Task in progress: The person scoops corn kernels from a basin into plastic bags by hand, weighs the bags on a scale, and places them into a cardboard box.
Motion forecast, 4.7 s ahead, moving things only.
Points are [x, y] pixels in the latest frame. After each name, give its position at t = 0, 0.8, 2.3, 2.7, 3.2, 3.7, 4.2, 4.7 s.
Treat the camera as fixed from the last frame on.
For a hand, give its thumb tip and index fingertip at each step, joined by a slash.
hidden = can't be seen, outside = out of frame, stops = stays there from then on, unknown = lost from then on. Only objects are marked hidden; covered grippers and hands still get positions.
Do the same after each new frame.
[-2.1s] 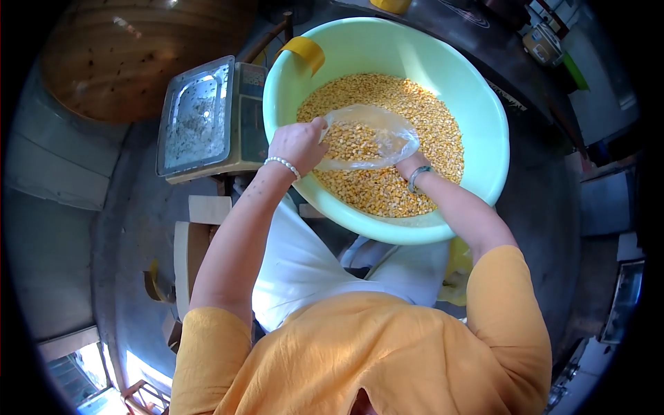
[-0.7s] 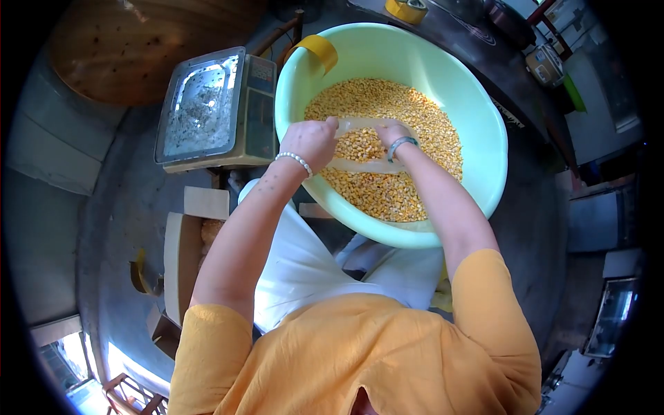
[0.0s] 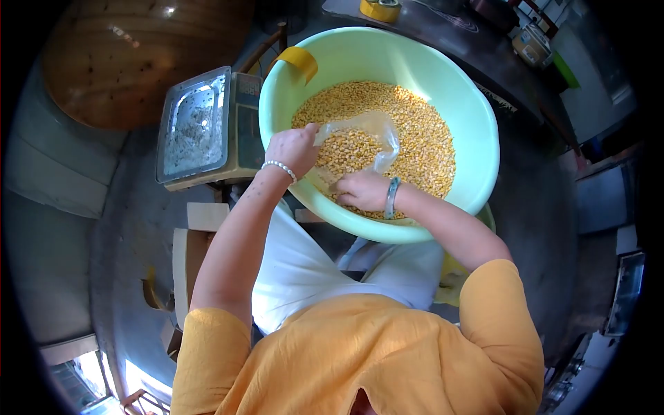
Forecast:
left hand: [315, 146]/[314, 133] [311, 142]/[308, 134] [303, 131]/[299, 131] [305, 133]/[300, 136] stops
right hand: [340, 194]/[332, 191] [379, 159]/[385, 158] [308, 133]/[307, 131] [366, 138]/[355, 128] [364, 177]/[348, 173] [403, 119]/[392, 114] [379, 161]/[385, 164] [389, 158]/[391, 162]

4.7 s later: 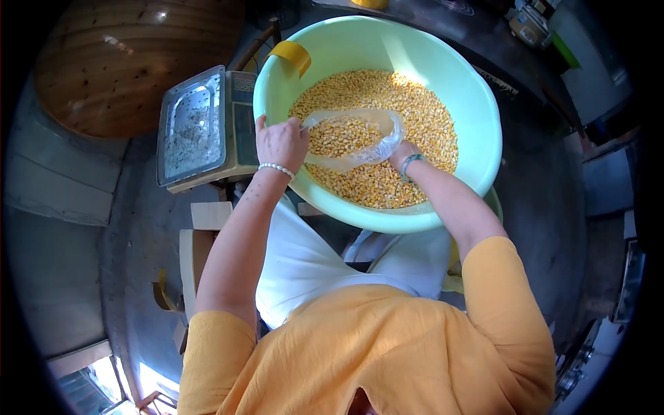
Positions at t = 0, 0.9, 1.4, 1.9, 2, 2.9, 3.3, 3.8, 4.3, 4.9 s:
right hand: [389, 146]/[392, 150] [320, 119]/[328, 124] [342, 148]/[331, 148] [401, 110]/[393, 107] [406, 122]/[402, 120] [396, 140]/[399, 141] [359, 106]/[369, 119] [336, 120]/[341, 122] [362, 175]/[353, 173] [400, 145]/[400, 144]

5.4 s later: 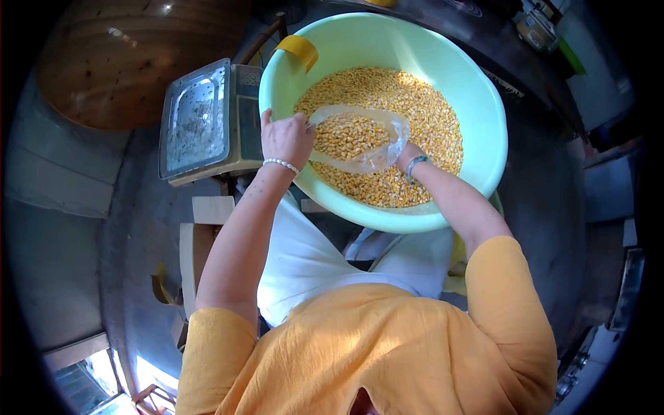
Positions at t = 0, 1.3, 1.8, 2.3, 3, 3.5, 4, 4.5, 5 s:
right hand: [390, 148]/[394, 151] [363, 119]/[367, 120] [373, 173]/[364, 171] [435, 135]/[433, 132] [404, 146]/[412, 151] [400, 113]/[404, 126] [322, 122]/[322, 119] [373, 119]/[361, 119] [399, 149]/[403, 147]

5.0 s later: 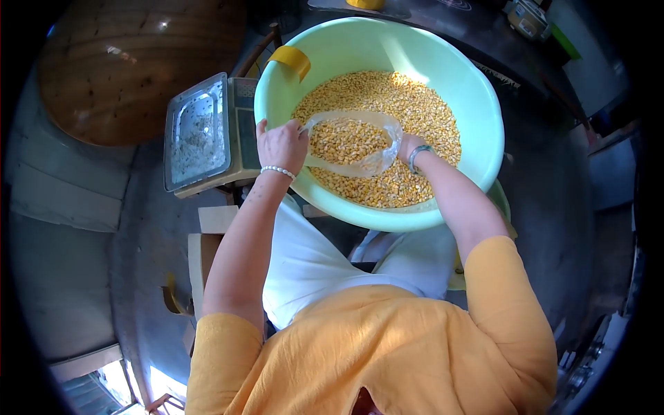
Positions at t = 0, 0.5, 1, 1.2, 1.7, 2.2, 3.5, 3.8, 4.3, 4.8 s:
right hand: [396, 149]/[400, 148] [388, 154]/[392, 152] [403, 138]/[407, 142] [406, 117]/[407, 123] [346, 129]/[355, 131] [360, 124]/[355, 127] [387, 153]/[392, 154] [393, 150]/[397, 149] [381, 108]/[390, 122] [317, 128]/[316, 123]

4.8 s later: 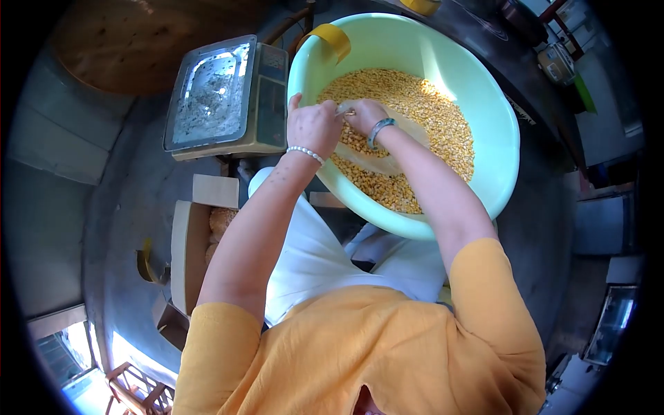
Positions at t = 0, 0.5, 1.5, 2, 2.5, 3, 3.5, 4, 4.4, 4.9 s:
right hand: [346, 116]/[345, 111] [410, 119]/[400, 118] [406, 154]/[409, 155] [416, 145]/[422, 150] [430, 116]/[433, 132] [380, 121]/[385, 126] [403, 127]/[397, 128] [407, 151]/[411, 154] [398, 155]/[401, 154] [408, 171]/[404, 166]

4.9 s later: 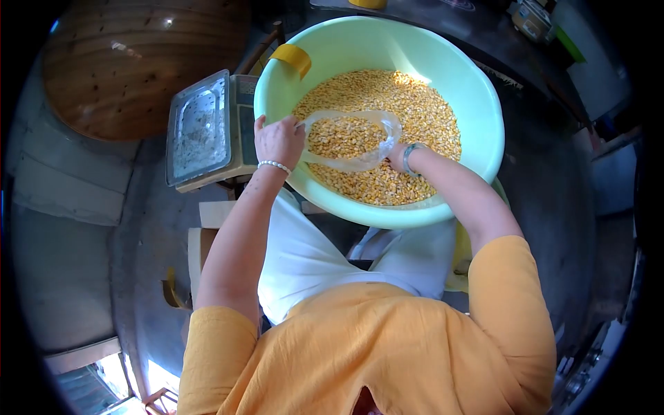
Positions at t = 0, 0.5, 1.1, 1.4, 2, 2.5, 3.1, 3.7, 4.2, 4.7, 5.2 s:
clear plastic bag of corn kernels: [348, 139] [349, 139] [349, 140] [349, 140] [337, 140] [335, 140] [345, 140] [286, 78] [168, 120] [168, 134] [182, 135]
left hand: [302, 126]/[295, 130] [301, 125]/[295, 131] [302, 126]/[296, 130] [301, 126]/[296, 129] [296, 125]/[294, 131] [295, 125]/[294, 132] [296, 132]/[295, 137] [209, 55]/[218, 61] [122, 126]/[130, 125] [152, 135]/[154, 131] [234, 101]/[219, 90]
right hand: [393, 164]/[389, 160] [393, 163]/[389, 158] [390, 164]/[389, 160] [398, 154]/[402, 152] [353, 133]/[359, 139] [340, 119]/[340, 119] [382, 128]/[385, 126] [309, 19]/[316, 26] [186, 74]/[192, 77] [208, 98]/[207, 93] [322, 126]/[314, 125]

